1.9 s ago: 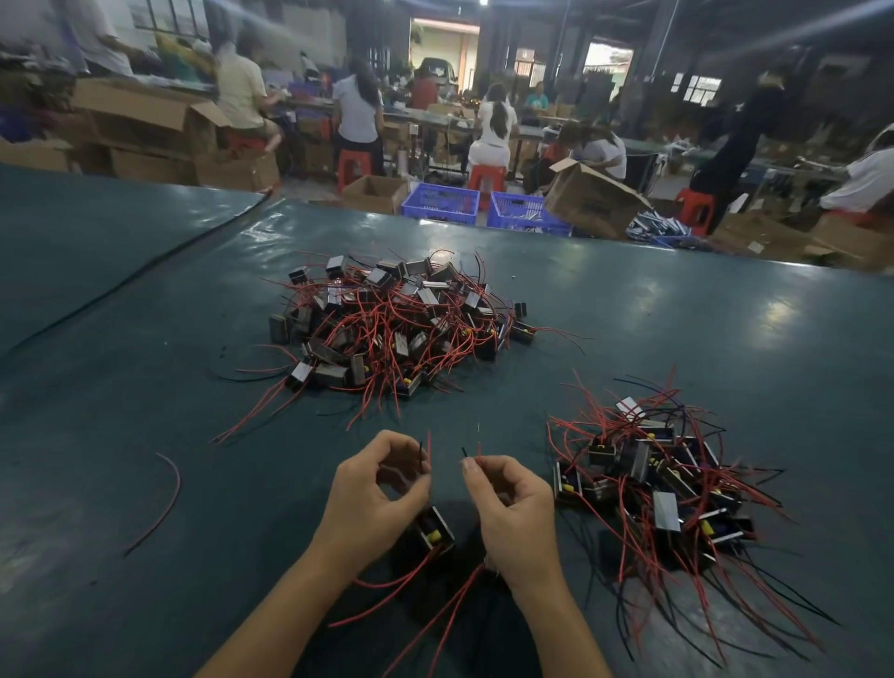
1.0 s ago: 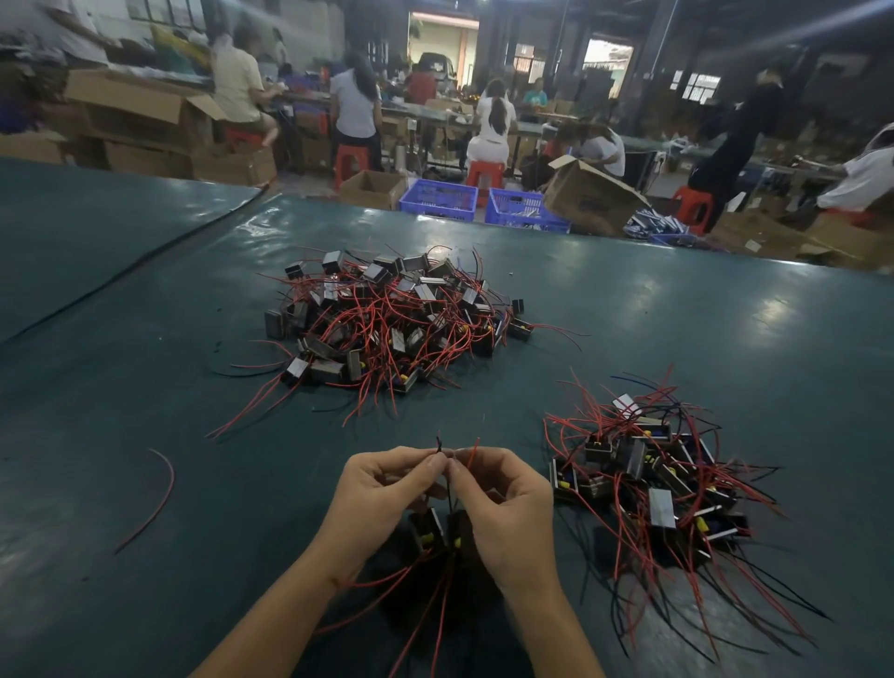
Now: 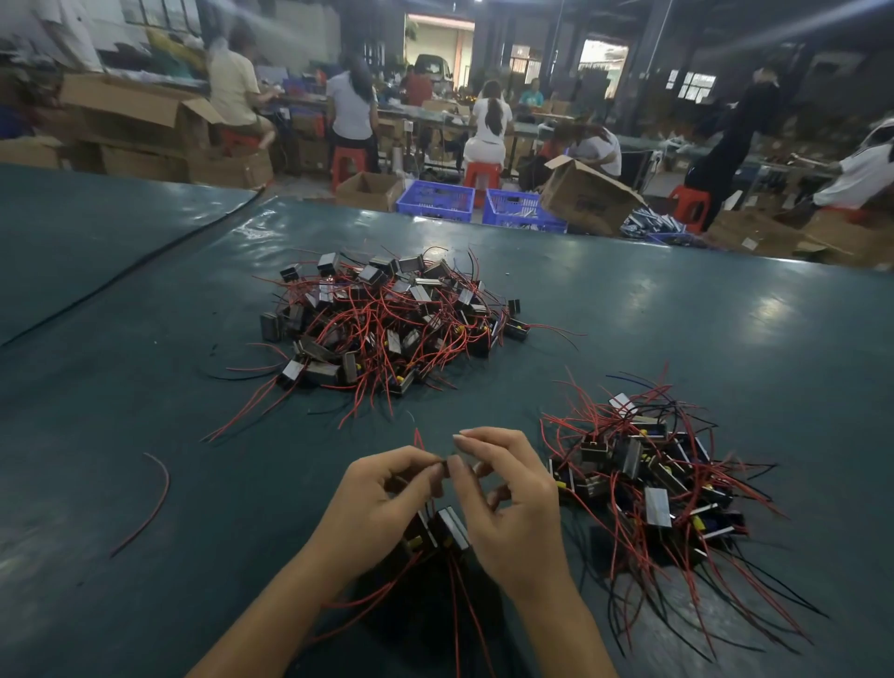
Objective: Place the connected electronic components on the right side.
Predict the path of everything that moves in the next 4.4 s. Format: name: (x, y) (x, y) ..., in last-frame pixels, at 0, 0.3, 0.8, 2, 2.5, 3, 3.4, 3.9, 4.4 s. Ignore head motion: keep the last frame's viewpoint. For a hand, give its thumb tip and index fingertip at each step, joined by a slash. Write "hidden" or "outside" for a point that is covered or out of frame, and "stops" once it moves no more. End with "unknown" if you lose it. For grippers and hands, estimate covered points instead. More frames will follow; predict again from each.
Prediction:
black electronic module with wires: (419, 534) (417, 538) (416, 546) (418, 552) (404, 550) (400, 548) (400, 545) (400, 562) (397, 559)
black electronic module with wires: (451, 530) (452, 532) (454, 540) (449, 539) (436, 540) (432, 539) (433, 538) (438, 559) (433, 561)
left hand: (434, 469)/(451, 473) (433, 466)/(450, 478) (437, 462)/(452, 479) (459, 490)/(462, 497) (439, 471)/(446, 477) (430, 463)/(439, 469) (434, 466)/(440, 479) (452, 495)/(442, 505) (451, 490)/(445, 505)
right hand: (456, 458)/(454, 436) (459, 456)/(456, 425) (453, 457)/(453, 456) (455, 479)/(439, 480) (444, 461)/(448, 480) (442, 470)/(435, 456) (452, 467)/(444, 436) (437, 468)/(434, 466) (447, 466)/(449, 471)

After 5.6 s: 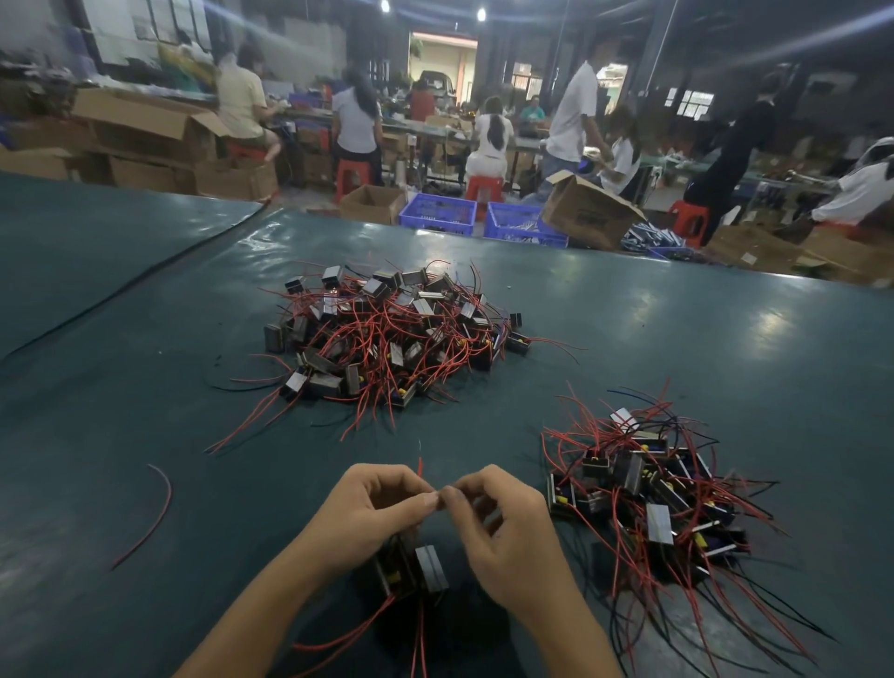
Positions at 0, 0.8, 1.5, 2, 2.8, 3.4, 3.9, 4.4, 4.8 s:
black electronic module with wires: (430, 569) (429, 583) (427, 579) (426, 580) (423, 583) (422, 577) (421, 572) (429, 577) (432, 587)
left hand: (439, 501)/(440, 514) (438, 515)/(438, 531) (436, 511)/(434, 524) (442, 518)/(439, 527) (439, 515)/(433, 526) (429, 507)/(418, 506) (406, 487)/(401, 484) (398, 479)/(414, 469) (418, 473)/(424, 472)
right hand: (444, 490)/(448, 506) (424, 515)/(427, 507) (442, 500)/(439, 490) (440, 500)/(473, 547) (432, 498)/(440, 514) (469, 462)/(414, 474) (430, 476)/(385, 507) (409, 497)/(400, 509) (423, 490)/(417, 466)

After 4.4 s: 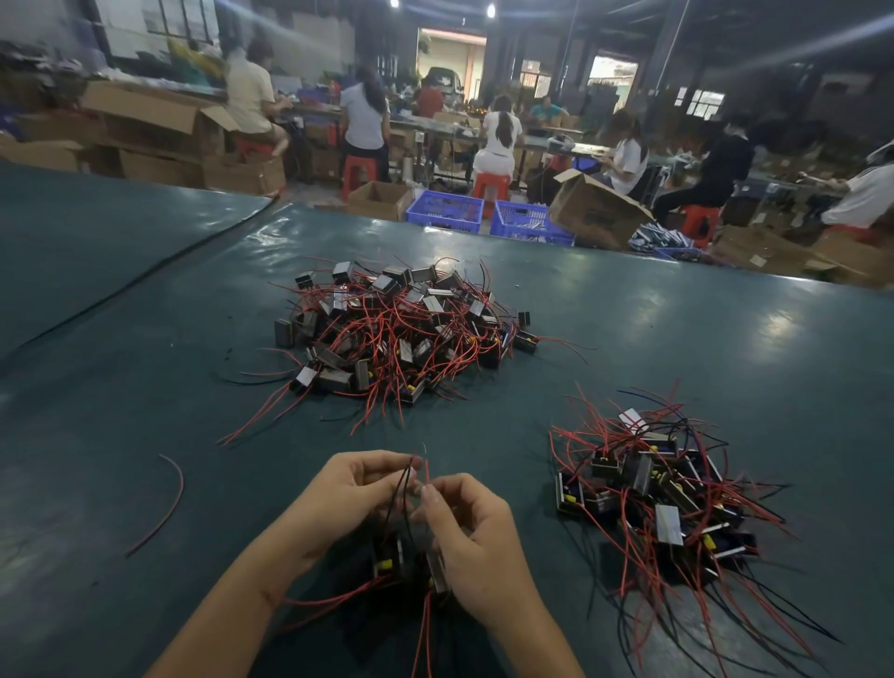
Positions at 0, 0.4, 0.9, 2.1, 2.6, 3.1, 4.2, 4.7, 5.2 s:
black electronic module with wires: (439, 570) (442, 581) (441, 583) (433, 605) (430, 599) (427, 584) (425, 586) (423, 570) (423, 580)
left hand: (408, 474)/(424, 464) (429, 468)/(435, 467) (438, 468)/(441, 466) (452, 490)/(455, 505) (444, 476)/(448, 485) (453, 482)/(454, 488) (452, 501)/(456, 496) (440, 478)/(435, 466) (448, 496)/(453, 472)
right hand: (420, 491)/(411, 503) (434, 485)/(428, 461) (433, 493)/(426, 459) (453, 487)/(438, 482) (409, 514)/(411, 509) (462, 473)/(450, 465) (454, 497)/(456, 478) (454, 478)/(471, 459) (442, 480)/(442, 479)

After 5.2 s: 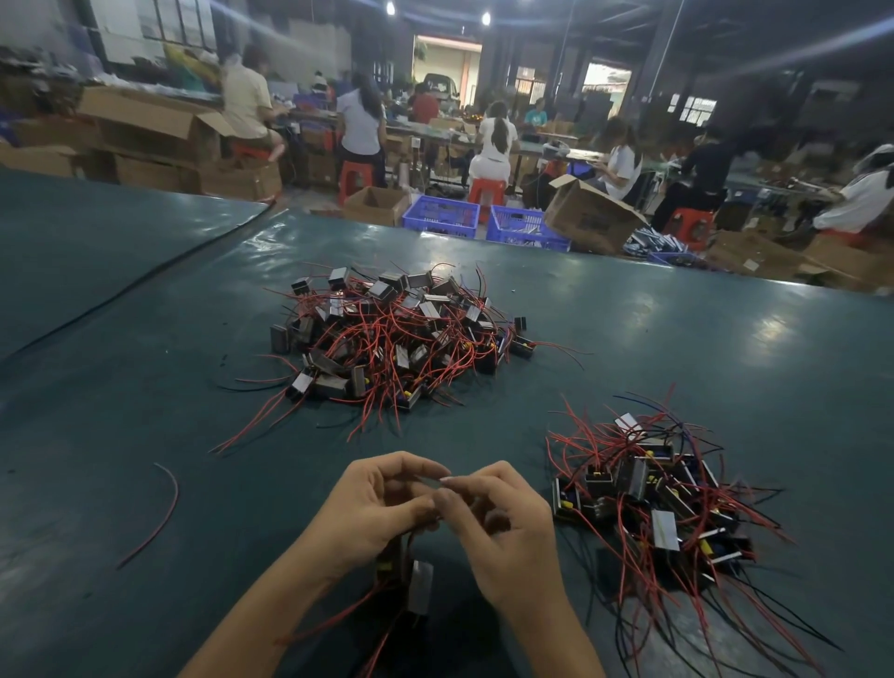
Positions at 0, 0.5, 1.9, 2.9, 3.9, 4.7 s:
black electronic module with wires: (419, 589) (416, 589) (413, 585) (404, 598) (397, 607) (398, 587)
left hand: (444, 503)/(449, 479) (454, 508)/(453, 473) (444, 489)/(444, 501) (455, 510)/(455, 518) (459, 536)/(456, 543) (445, 503)/(446, 511)
right hand: (438, 487)/(439, 486) (459, 488)/(458, 480) (454, 489)/(461, 505) (454, 483)/(448, 518) (444, 521)/(465, 541) (446, 491)/(445, 527)

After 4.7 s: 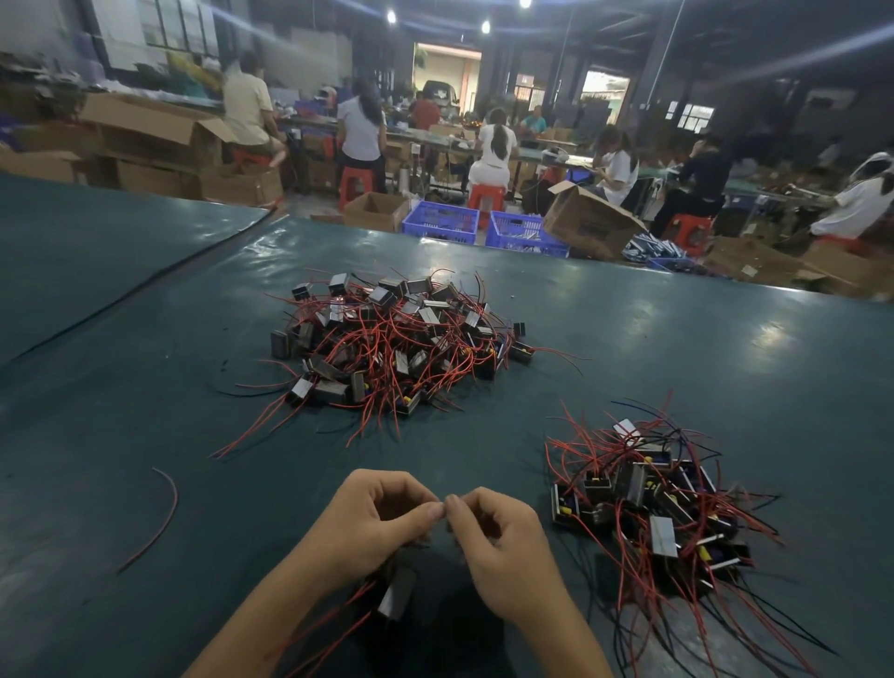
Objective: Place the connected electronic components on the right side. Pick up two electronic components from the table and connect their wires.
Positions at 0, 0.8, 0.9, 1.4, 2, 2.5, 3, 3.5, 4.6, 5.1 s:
black electronic module with wires: (383, 573) (381, 576) (380, 576) (379, 578) (443, 524) (489, 485) (553, 506) (626, 530) stops
black electronic module with wires: (397, 594) (392, 606) (392, 603) (392, 603) (393, 591) (486, 518) (541, 537) (603, 559) stops
black electronic module with wires: (408, 404) (408, 404) (408, 404) (408, 404) (408, 404) (408, 404) (408, 404) (402, 404) (372, 515) (367, 508)
left hand: (445, 510)/(445, 518) (449, 525)/(445, 535) (451, 524)/(449, 534) (444, 511)/(446, 521) (446, 509)/(445, 515) (387, 453)/(403, 460) (377, 456)/(393, 466) (365, 442)/(384, 454) (363, 431)/(386, 447) (344, 422)/(365, 426)
right hand: (445, 497)/(445, 534) (440, 500)/(452, 529) (448, 496)/(455, 535) (444, 496)/(446, 509) (445, 499)/(450, 536) (536, 456)/(523, 478) (572, 450)/(623, 416) (397, 433)/(401, 398) (413, 432)/(397, 416) (418, 423)/(421, 400)

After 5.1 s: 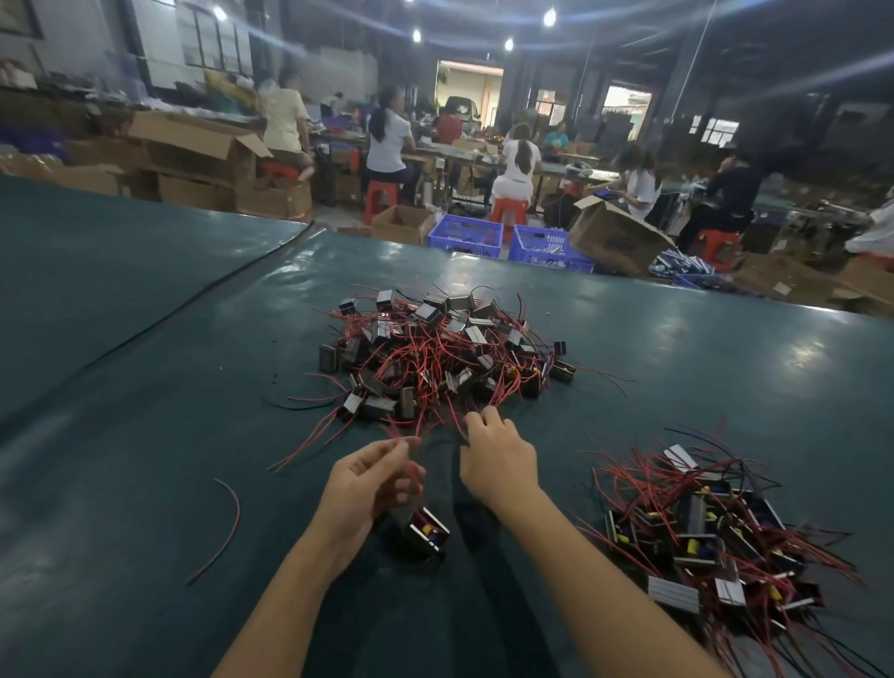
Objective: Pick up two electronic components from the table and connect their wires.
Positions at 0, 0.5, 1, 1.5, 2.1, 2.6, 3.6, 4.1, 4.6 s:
black electronic module with wires: (427, 530) (424, 537) (443, 568) (462, 583) (464, 585) (448, 548) (469, 542) (465, 553) (461, 565)
black electronic module with wires: hidden (491, 542) (498, 542) (542, 535) (529, 535) (529, 551) hidden hidden (463, 616)
left hand: (404, 442)/(421, 446) (410, 449)/(426, 461) (449, 477)/(445, 467) (424, 458)/(449, 465) (459, 550)/(455, 544) (432, 488)/(414, 506) (467, 485)/(486, 499) (490, 501)/(505, 496) (494, 510)/(501, 501)
right hand: (468, 443)/(469, 419) (498, 504)/(509, 490) (531, 511)/(536, 511) (557, 497)/(594, 498) (550, 503)/(546, 468) (546, 506)/(560, 467) (496, 509)/(474, 502) (495, 495)/(487, 475) (493, 497)/(486, 479)

